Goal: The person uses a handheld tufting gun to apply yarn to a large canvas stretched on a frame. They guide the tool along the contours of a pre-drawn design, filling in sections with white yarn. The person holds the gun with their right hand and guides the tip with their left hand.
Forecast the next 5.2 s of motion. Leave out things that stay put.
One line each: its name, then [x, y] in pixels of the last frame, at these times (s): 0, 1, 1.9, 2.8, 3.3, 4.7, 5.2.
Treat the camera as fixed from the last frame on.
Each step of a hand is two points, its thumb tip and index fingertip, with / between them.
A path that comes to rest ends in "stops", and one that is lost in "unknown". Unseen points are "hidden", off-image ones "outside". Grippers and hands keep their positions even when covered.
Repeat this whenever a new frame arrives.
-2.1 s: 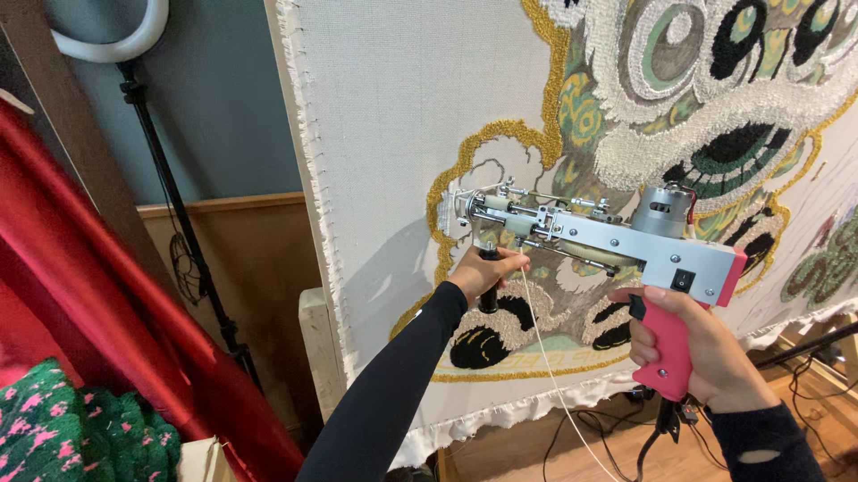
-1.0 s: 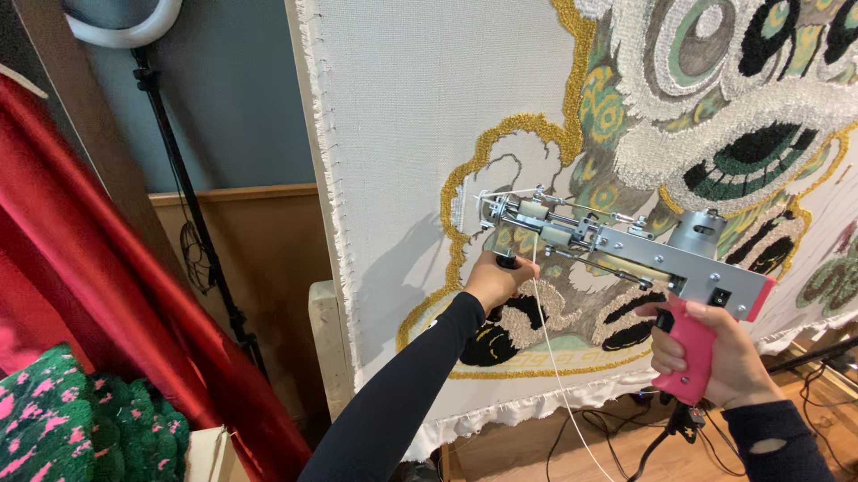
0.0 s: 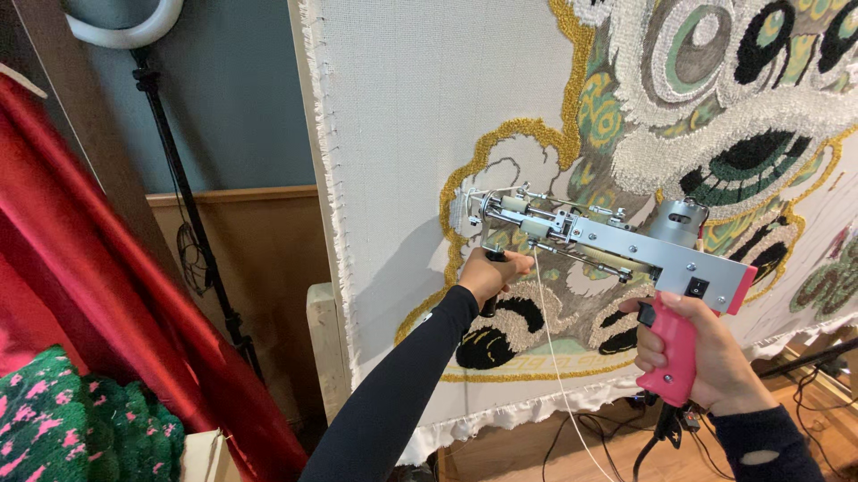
tufting gun with pink handle: [627, 246] [599, 253] [568, 257] [574, 244] [583, 242] [703, 224] [778, 172]
white yarn strand: [552, 355] [554, 349] hidden [556, 309] [529, 333] [595, 366] [608, 348]
left hand: [530, 260]/[525, 268] [512, 248]/[498, 268] [482, 226]/[469, 247] [481, 226]/[468, 247] [480, 225]/[463, 244] [584, 245]/[584, 256] [617, 215]/[625, 220]
right hand: [667, 296]/[627, 309] [611, 305]/[595, 302] [560, 302]/[571, 283] [575, 289]/[566, 300] [578, 288]/[562, 295] [781, 275]/[701, 288] [602, 369]/[603, 382]

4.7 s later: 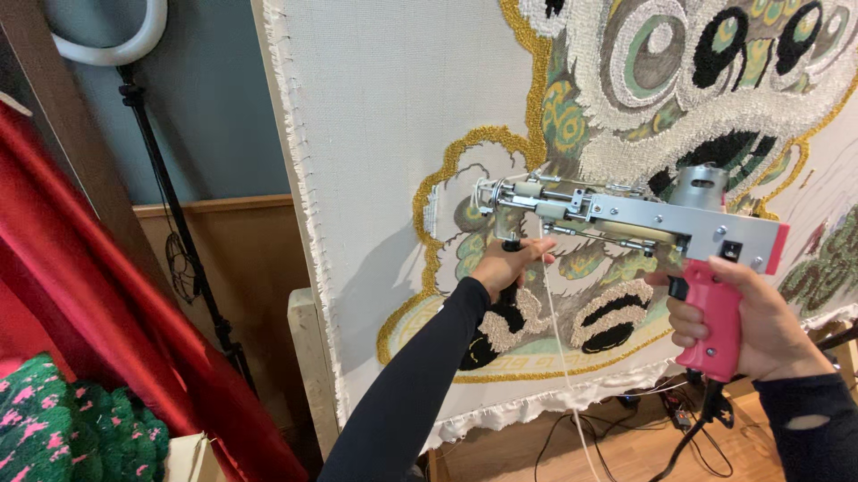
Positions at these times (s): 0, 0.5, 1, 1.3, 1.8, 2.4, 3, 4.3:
tufting gun with pink handle: [650, 218] [711, 169] [554, 119] [529, 187] [530, 220] [594, 208] [629, 238] [584, 229]
white yarn strand: [560, 355] [574, 339] [632, 324] [533, 300] [595, 380] [534, 367] [508, 360] [479, 355]
left hand: [547, 242]/[550, 253] [574, 213]/[583, 218] [451, 180]/[460, 187] [438, 229]/[447, 231] [435, 250]/[446, 254] [492, 242]/[497, 253] [522, 266]/[523, 270] [491, 256]/[493, 265]
right hand: [714, 261]/[651, 278] [573, 361]/[575, 374] [761, 347]/[775, 360] [787, 280]/[792, 279] [751, 218]/[745, 203] [649, 236]/[617, 252] [674, 272]/[645, 282] [620, 264]/[610, 280]

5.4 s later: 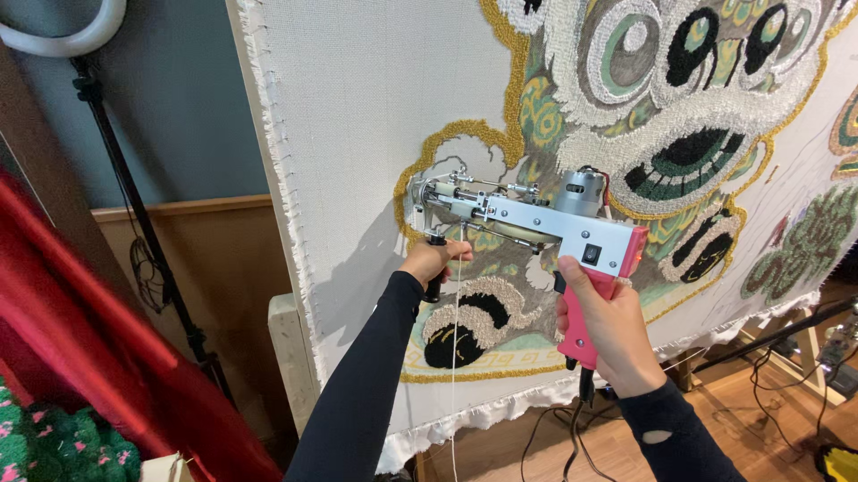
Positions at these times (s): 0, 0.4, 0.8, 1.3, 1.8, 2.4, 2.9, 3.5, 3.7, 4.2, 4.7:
tufting gun with pink handle: [543, 225] [531, 233] [523, 233] [526, 229] [528, 226] [544, 230] [615, 238] [592, 258] [586, 262] [570, 274] [559, 280]
white yarn strand: [454, 351] [451, 347] [452, 345] [458, 344] [461, 343] [465, 311] [493, 355] [478, 379] [470, 383] [462, 390] [454, 390]
left hand: [466, 243]/[465, 253] [451, 242]/[438, 260] [440, 238]/[429, 254] [440, 236]/[430, 251] [440, 230]/[428, 248] [461, 234]/[454, 247] [507, 239]/[517, 245] [492, 274]/[497, 280] [486, 286]/[491, 293] [475, 296]/[481, 300] [472, 302]/[472, 310]
right hand: [568, 265]/[565, 282] [538, 274]/[540, 285] [522, 280]/[520, 290] [524, 279]/[522, 289] [527, 276]/[525, 288] [551, 280]/[532, 282] [656, 295]/[613, 288] [633, 310]/[591, 313] [625, 312]/[587, 316] [606, 321]/[572, 327] [592, 323]/[560, 332]

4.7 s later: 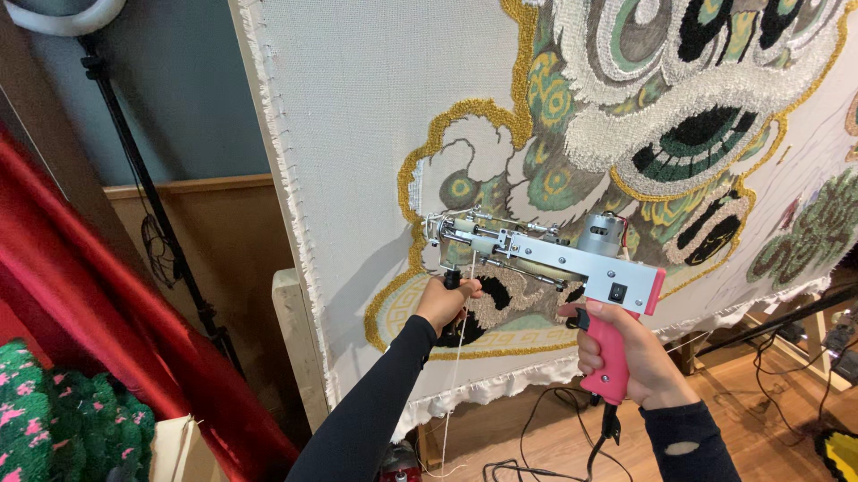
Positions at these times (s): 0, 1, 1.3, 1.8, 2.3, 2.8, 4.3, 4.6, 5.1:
tufting gun with pink handle: [563, 261] [555, 260] [556, 261] [553, 259] [539, 251] [522, 250] [516, 245] [520, 238] [523, 235]
white yarn strand: [456, 368] [453, 368] [455, 370] [452, 370] [443, 361] [434, 352] [449, 343] [499, 416] [485, 304]
left hand: [475, 282]/[475, 290] [470, 277]/[469, 287] [470, 277]/[468, 287] [465, 276]/[466, 282] [453, 266]/[452, 272] [442, 263]/[442, 268] [430, 246]/[418, 255] [432, 239]/[419, 250] [431, 234]/[420, 244]
right hand: [595, 304]/[562, 312] [583, 303]/[553, 313] [585, 303]/[554, 313] [582, 303]/[550, 313] [559, 293]/[533, 302] [530, 289]/[513, 294] [521, 284]/[518, 297] [524, 279]/[517, 292] [528, 274]/[523, 288]

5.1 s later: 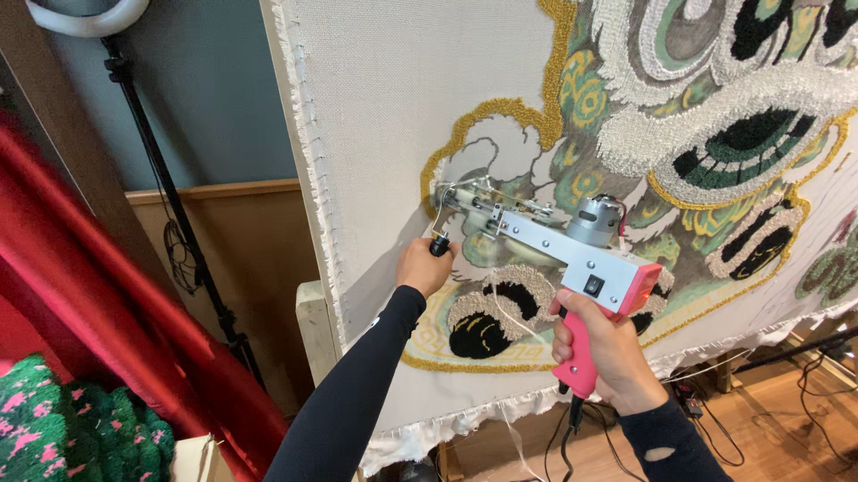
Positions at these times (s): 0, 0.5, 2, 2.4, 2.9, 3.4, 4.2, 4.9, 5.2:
tufting gun with pink handle: [556, 250] [561, 241] [575, 220] [598, 225] [657, 239] [639, 270] [603, 286] [593, 283] [579, 276]
white yarn strand: [512, 321] [502, 346] [538, 304] [569, 331] [572, 358] [545, 370] [526, 389] [517, 391] [528, 389]
left hand: [455, 246]/[443, 256] [457, 240]/[444, 251] [464, 218]/[449, 229] [502, 229]/[491, 223] [548, 247]/[547, 250] [536, 275]/[538, 271] [514, 299]/[511, 305] [508, 300]/[504, 304] [497, 291]/[494, 291]
right hand: [565, 296]/[559, 310] [569, 290]/[559, 303] [586, 275]/[573, 287] [619, 283]/[586, 282] [701, 303]/[647, 300] [680, 328]/[629, 326] [642, 340]/[599, 343] [628, 335]/[588, 340] [607, 325]/[571, 330]

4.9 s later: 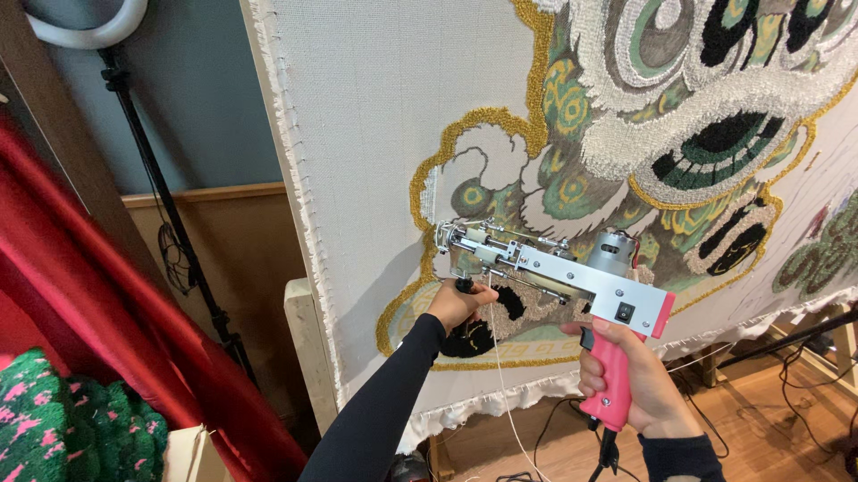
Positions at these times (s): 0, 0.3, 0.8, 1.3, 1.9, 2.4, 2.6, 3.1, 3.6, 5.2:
tufting gun with pink handle: [572, 276] [559, 269] [532, 266] [535, 261] [535, 251] [539, 240] [540, 238] [546, 226] [552, 214] [706, 180]
white yarn strand: [503, 382] [513, 379] [506, 368] [520, 298] [642, 389] [520, 276] [521, 317] [537, 263] hidden [545, 355]
left hand: [494, 294]/[490, 298] [484, 285]/[481, 286] [442, 267]/[432, 275] [438, 261]/[432, 267] [437, 253]/[430, 259] [439, 243]/[433, 250] [439, 243]/[433, 250] [441, 231]/[434, 238] [444, 220]/[434, 230] [563, 231]/[573, 232]
right hand: [601, 322]/[566, 329] [582, 313]/[550, 320] [537, 312]/[525, 315] [540, 302]/[534, 315] [542, 294]/[537, 307] [547, 285]/[536, 296] [548, 283]/[541, 298] [553, 272]/[546, 288] [559, 263]/[550, 279] [591, 326]/[560, 313]

